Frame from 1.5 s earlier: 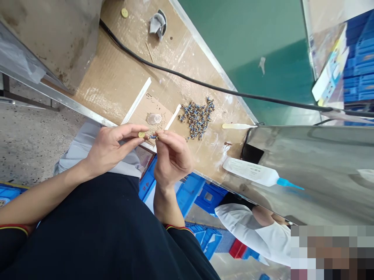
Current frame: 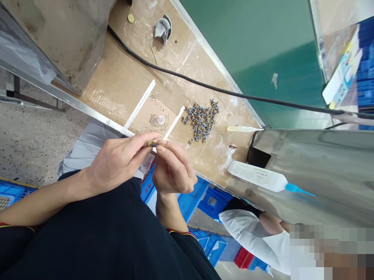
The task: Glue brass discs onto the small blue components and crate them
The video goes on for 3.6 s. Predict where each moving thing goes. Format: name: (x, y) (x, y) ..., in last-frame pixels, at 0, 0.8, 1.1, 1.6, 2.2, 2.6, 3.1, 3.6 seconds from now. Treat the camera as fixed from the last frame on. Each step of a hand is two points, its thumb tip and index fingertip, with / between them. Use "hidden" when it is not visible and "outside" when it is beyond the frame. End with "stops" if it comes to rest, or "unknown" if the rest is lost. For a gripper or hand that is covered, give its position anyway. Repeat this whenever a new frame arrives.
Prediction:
brass disc: (150, 143) (149, 143) (155, 147) (157, 145) (184, 182) (169, 178) (170, 176) hidden
small blue component: (154, 144) (152, 148) (156, 154) (158, 151) (183, 184) (168, 179) (169, 177) hidden
left hand: (152, 147)/(164, 139) (146, 144)/(158, 137) (150, 148)/(168, 136) (157, 148)/(162, 134) (179, 168)/(178, 152) (176, 169)/(173, 153) (174, 168)/(169, 151) (167, 165)/(165, 150)
right hand: (156, 152)/(160, 149) (157, 153)/(163, 146) (158, 149)/(161, 144) (162, 151)/(164, 146) (187, 179)/(185, 177) (174, 172)/(171, 174) (176, 172)/(172, 174) (210, 160)/(207, 155)

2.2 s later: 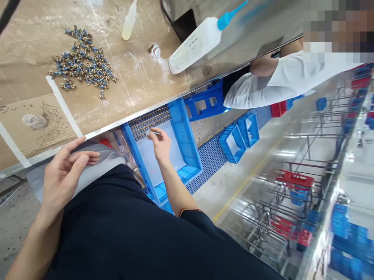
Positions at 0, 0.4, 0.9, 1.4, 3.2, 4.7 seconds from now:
small blue component: hidden hidden hidden hidden (84, 120) (34, 136)
left hand: (91, 154)/(87, 137) (90, 156)/(86, 142) (91, 157)/(86, 142) (79, 162)/(79, 147) unknown
right hand: (148, 132)/(148, 130) (149, 130)/(150, 133) (149, 129)/(150, 133) (126, 106)/(123, 104) (83, 119)/(84, 117) (35, 131)/(33, 134)

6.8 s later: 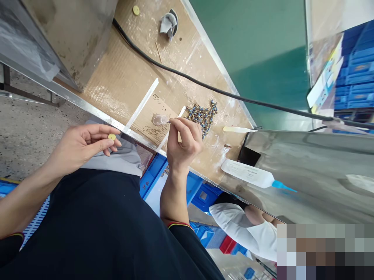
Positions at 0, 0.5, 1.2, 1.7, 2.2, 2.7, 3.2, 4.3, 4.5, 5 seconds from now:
brass disc: (112, 137) (138, 138) (146, 142) (146, 145) (146, 148) (149, 153) (153, 158) (183, 176) (168, 174) (166, 173)
small blue component: (168, 121) (172, 133) (153, 143) (151, 146) (149, 149) (151, 157) (155, 160) (182, 177) (168, 176) (165, 174)
left hand: (118, 140)/(120, 134) (141, 143)/(146, 133) (150, 148)/(157, 136) (146, 150)/(159, 139) (144, 153)/(156, 141) (144, 151)/(157, 148) (146, 154)/(180, 147) unknown
right hand: (175, 124)/(167, 121) (176, 135)/(176, 132) (158, 145)/(158, 144) (157, 150)/(155, 148) (152, 155)/(156, 154) (154, 164)/(165, 161) (155, 154)/(156, 154) (185, 174)/(183, 172) (174, 170)/(171, 172) (169, 168)/(168, 170)

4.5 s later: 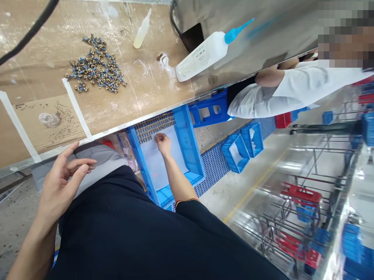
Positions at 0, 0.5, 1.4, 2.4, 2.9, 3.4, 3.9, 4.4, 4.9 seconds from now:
small blue component: hidden hidden hidden hidden (105, 103) (99, 109) (85, 118) (44, 131) (47, 131)
left hand: (89, 164)/(78, 142) (85, 167)/(76, 146) (35, 197)/(38, 176) unknown
right hand: (155, 132)/(156, 135) (153, 133)/(154, 135) (110, 97)/(113, 97) (108, 112)/(112, 108) (102, 103)/(108, 97) (100, 108)/(97, 108) (87, 116)/(85, 115) (49, 125)/(44, 130) (49, 126)/(47, 131)

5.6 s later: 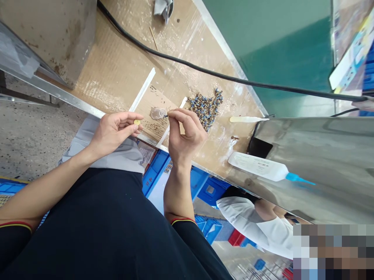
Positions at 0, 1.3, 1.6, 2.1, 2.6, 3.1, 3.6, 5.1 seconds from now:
brass disc: (137, 122) (140, 126) (146, 131) (144, 135) (144, 135) (145, 136) (146, 133) (153, 139)
small blue component: (165, 116) (170, 121) (155, 130) (151, 137) (150, 137) (151, 137) (151, 134) (155, 146)
left hand: (142, 126)/(144, 118) (145, 131)/(147, 122) (155, 135)/(155, 126) (158, 143)/(142, 134) (151, 141)/(142, 135) (151, 141)/(145, 136) (150, 136)/(152, 133) (148, 141)/(166, 135)
right hand: (174, 115)/(166, 116) (177, 124)/(171, 121) (163, 134)/(160, 132) (157, 138)/(155, 137) (157, 139)/(154, 137) (157, 140)/(153, 138) (159, 139)/(154, 136) (162, 145)/(167, 137)

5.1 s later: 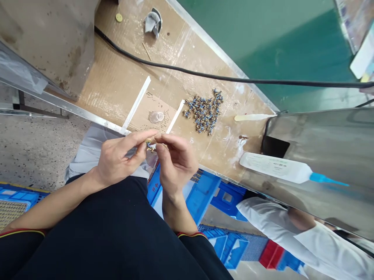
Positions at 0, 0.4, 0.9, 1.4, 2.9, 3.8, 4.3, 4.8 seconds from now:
brass disc: (149, 141) (155, 153) (167, 153) (190, 181) hidden hidden hidden hidden
small blue component: (151, 147) (157, 155) (167, 156) (189, 183) hidden hidden hidden hidden
left hand: (145, 143)/(160, 135) (144, 150)/(177, 146) (168, 153)/(171, 139) (171, 172)/(172, 152) (143, 159)/(143, 147) unknown
right hand: (158, 146)/(162, 138) (158, 149)/(160, 146) (167, 159)/(171, 156) (192, 178)/(191, 176) (204, 122)/(198, 120) (182, 125)/(184, 131) unknown

